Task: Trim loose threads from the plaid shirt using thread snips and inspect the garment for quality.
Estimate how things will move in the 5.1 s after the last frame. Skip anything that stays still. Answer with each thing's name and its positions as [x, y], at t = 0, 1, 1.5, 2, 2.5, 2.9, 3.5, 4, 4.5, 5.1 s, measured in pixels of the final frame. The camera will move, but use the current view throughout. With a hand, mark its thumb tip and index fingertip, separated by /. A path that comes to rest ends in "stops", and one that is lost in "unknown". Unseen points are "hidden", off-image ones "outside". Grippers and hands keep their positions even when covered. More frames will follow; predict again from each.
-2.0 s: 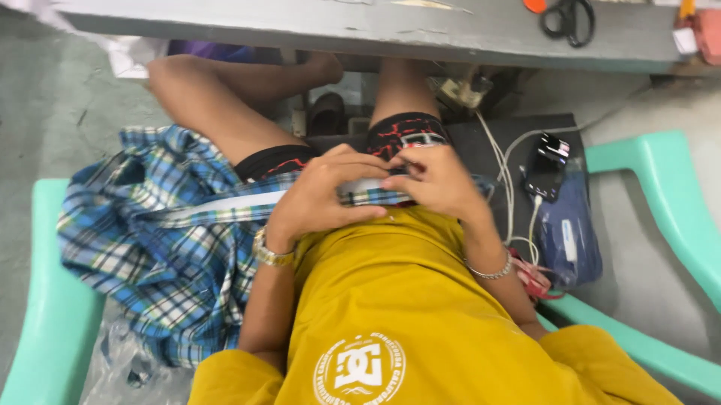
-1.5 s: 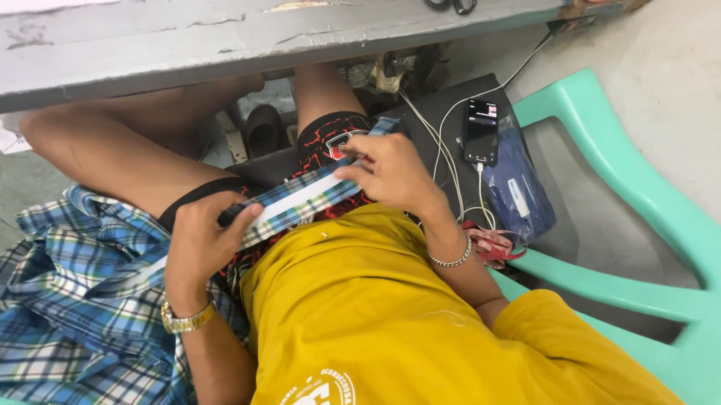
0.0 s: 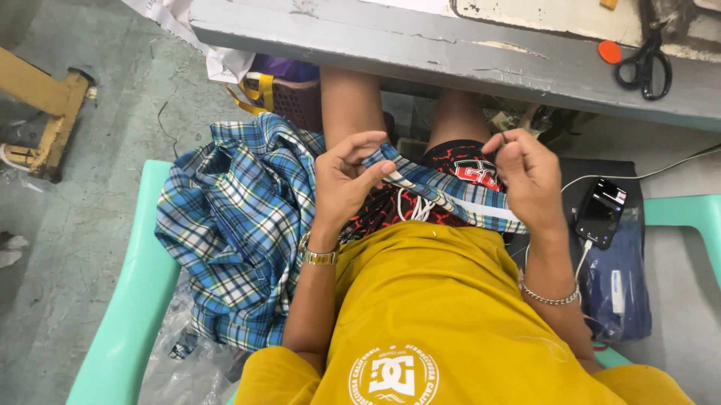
plaid fabric strip: [456, 195] [528, 194] [536, 191] [555, 196] [547, 194] [550, 195] [428, 170] [353, 154] [393, 158] [405, 169]
blue plaid shirt: [239, 225] [239, 225] [239, 225] [239, 225] [239, 225] [239, 225] [239, 225] [239, 225] [239, 225] [215, 216]
red thread snips: [502, 137] [436, 167] [455, 168] [469, 170] [471, 173] [467, 176] [456, 189] [557, 97] outside outside
left hand: [393, 163]/[380, 133] [414, 158]/[409, 145] [444, 165]/[442, 162] [453, 167]/[456, 165] [448, 166]/[453, 165] [449, 169]/[455, 168] [339, 119]/[340, 110] [190, 111]/[197, 106] [377, 130]/[379, 125] [293, 163]/[287, 145]
right hand: [511, 141]/[485, 150] [427, 170]/[428, 175] [448, 169]/[439, 177] [457, 171]/[449, 182] [464, 169]/[454, 185] [464, 175]/[452, 192] [432, 204]/[441, 182] [535, 102]/[555, 85] [378, 174]/[371, 94] [428, 71]/[408, 91]

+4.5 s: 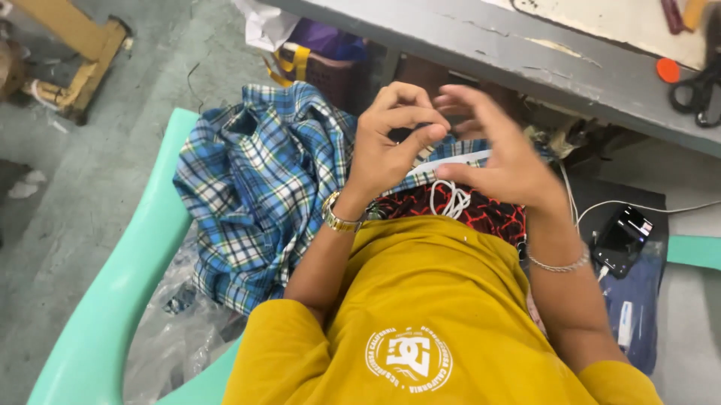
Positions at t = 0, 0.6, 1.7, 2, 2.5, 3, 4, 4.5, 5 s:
plaid fabric strip: [456, 158] [454, 172] [514, 147] [512, 146] [509, 146] [556, 193] [462, 53] [573, 25] outside
blue plaid shirt: [265, 186] [256, 186] [319, 180] [318, 182] [327, 187] [376, 170] [368, 173] [362, 152] [433, 132]
left hand: [446, 126]/[448, 122] [338, 147]/[337, 128] [404, 172]/[401, 163] [392, 193]/[390, 179] [380, 146]/[361, 146] [235, 64]/[220, 101] [336, 178]/[312, 179] [167, 13]/outside outside
right hand: [433, 172]/[442, 89] [500, 76]/[474, 93] [424, 197]/[422, 172] [422, 197]/[425, 170] [446, 230]/[446, 215] [553, 223]/[566, 233] [424, 76]/[460, 63] [546, 34]/[540, 42] outside

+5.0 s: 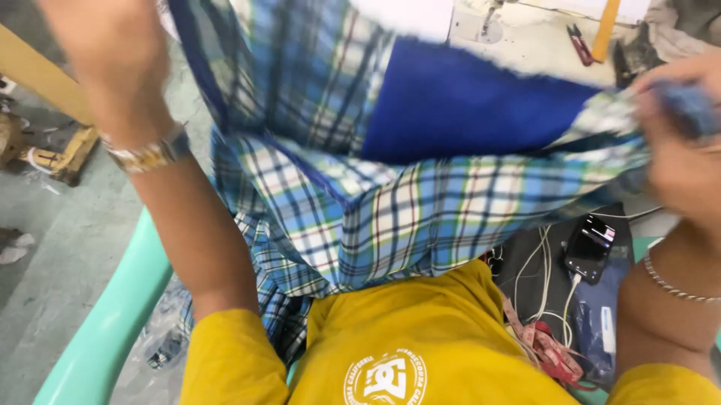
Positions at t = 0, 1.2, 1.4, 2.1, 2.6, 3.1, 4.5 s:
plaid fabric strip: [685, 107] [532, 157] [499, 136] [490, 184] [414, 149] [479, 171] [513, 218]
blue plaid shirt: [383, 169] [358, 219] [354, 223] [378, 224] [382, 228] [388, 252] [411, 250]
red thread snips: [579, 45] [579, 45] [579, 45] [579, 45] [630, 62] [580, 90] [587, 240]
left hand: outside/[209, 8] [501, 183]/[525, 126] [509, 180]/[495, 165] [532, 207]/[522, 207] [478, 139]/[464, 143] [534, 182]/[523, 173] [558, 234]/[561, 236]
right hand: [633, 100]/[625, 97] [544, 143]/[532, 132] [509, 140]/[496, 125] [534, 214]/[531, 210] [607, 69]/[634, 63] [578, 93]/[566, 97] [541, 241]/[549, 229]

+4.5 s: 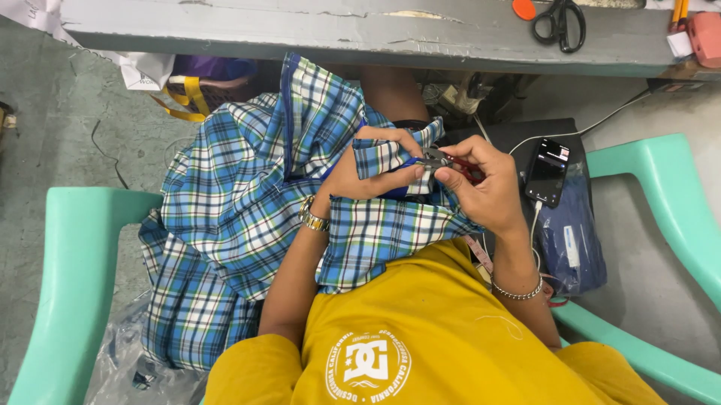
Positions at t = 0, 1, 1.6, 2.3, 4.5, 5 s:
plaid fabric strip: [383, 155] [381, 162] [379, 162] [346, 91] [425, 8] [424, 11]
blue plaid shirt: [282, 214] [278, 217] [278, 216] [278, 223] [302, 220] [302, 220]
red thread snips: [453, 163] [448, 175] [445, 174] [460, 173] [534, 3] [655, 33]
left hand: [429, 162]/[433, 164] [427, 178]/[431, 176] [428, 178]/[431, 176] [375, 90]/[400, 61] unknown
right hand: [431, 171]/[439, 157] [431, 176]/[437, 171] [428, 180]/[437, 171] [434, 172]/[446, 161] [500, 7]/[528, 14] [612, 24]/[642, 39]

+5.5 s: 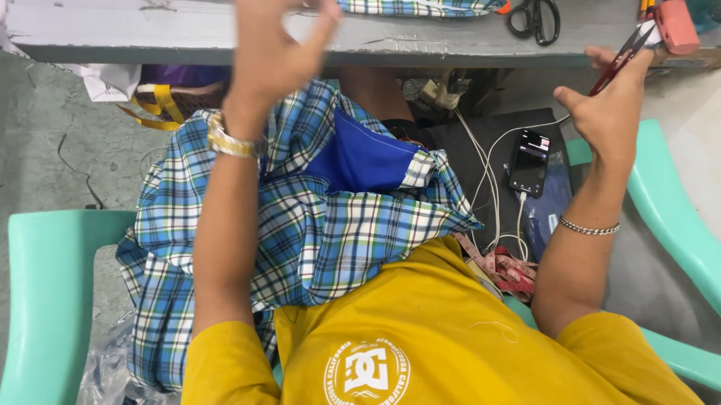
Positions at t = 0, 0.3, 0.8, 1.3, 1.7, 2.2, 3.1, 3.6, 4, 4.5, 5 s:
blue plaid shirt: [287, 225] [287, 225] [278, 219] [288, 211] [288, 200] [255, 193] [274, 220] [266, 222] stops
red thread snips: [622, 58] [618, 72] [586, 78] [569, 78] [577, 77] [561, 194] [528, 142] [463, 159] [474, 137] [455, 157] [442, 159]
left hand: [361, 26]/[356, 35] [428, 140]/[423, 128] [416, 172]/[391, 164] [369, 126]/[353, 134] [299, 94]/[292, 114] [461, 66]/[409, 113] [429, 145]/[428, 140] [425, 150]/[432, 148] [421, 152]/[431, 150] [425, 141]/[428, 140] [414, 135]/[421, 145]
right hand: [555, 89]/[607, 59] [589, 95]/[611, 83] [566, 105]/[586, 96] [546, 102]/[569, 96] [534, 95]/[576, 83] [462, 225]/[561, 176] [518, 159]/[506, 153] [446, 167]/[455, 161] [485, 153]/[468, 155] [440, 160]/[454, 147] [428, 161]/[443, 154]

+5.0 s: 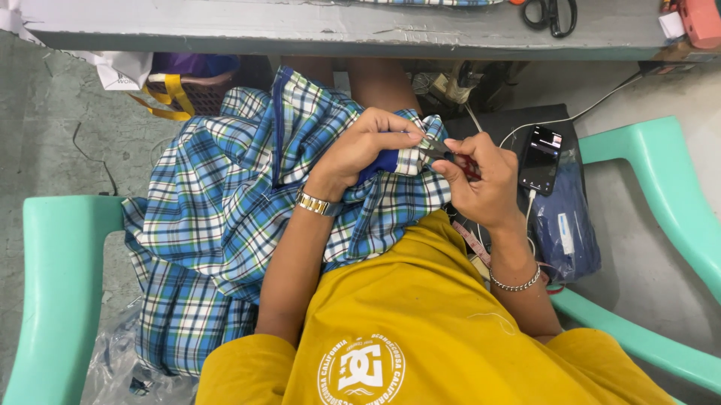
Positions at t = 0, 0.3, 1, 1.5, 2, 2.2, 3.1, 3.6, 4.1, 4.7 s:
red thread snips: [451, 156] [454, 155] [476, 158] [462, 165] [456, 163] [454, 161] [467, 168] [466, 161] [469, 151] [483, 127]
left hand: [422, 131]/[429, 141] [423, 131]/[428, 140] [436, 159]/[443, 153] [437, 161]/[444, 152] [436, 159]/[443, 150] [439, 167]/[441, 159] [442, 154]/[439, 163] [441, 151]/[442, 154] [443, 141]/[444, 144] [448, 150]/[447, 129]
right hand: [435, 159]/[451, 152] [440, 156]/[453, 150] [462, 158]/[470, 150] [444, 169]/[457, 159] [443, 161]/[454, 157] [440, 165]/[448, 151] [520, 154]/[566, 161] [521, 153]/[568, 159] [526, 119]/[521, 111] [478, 136]/[479, 118]

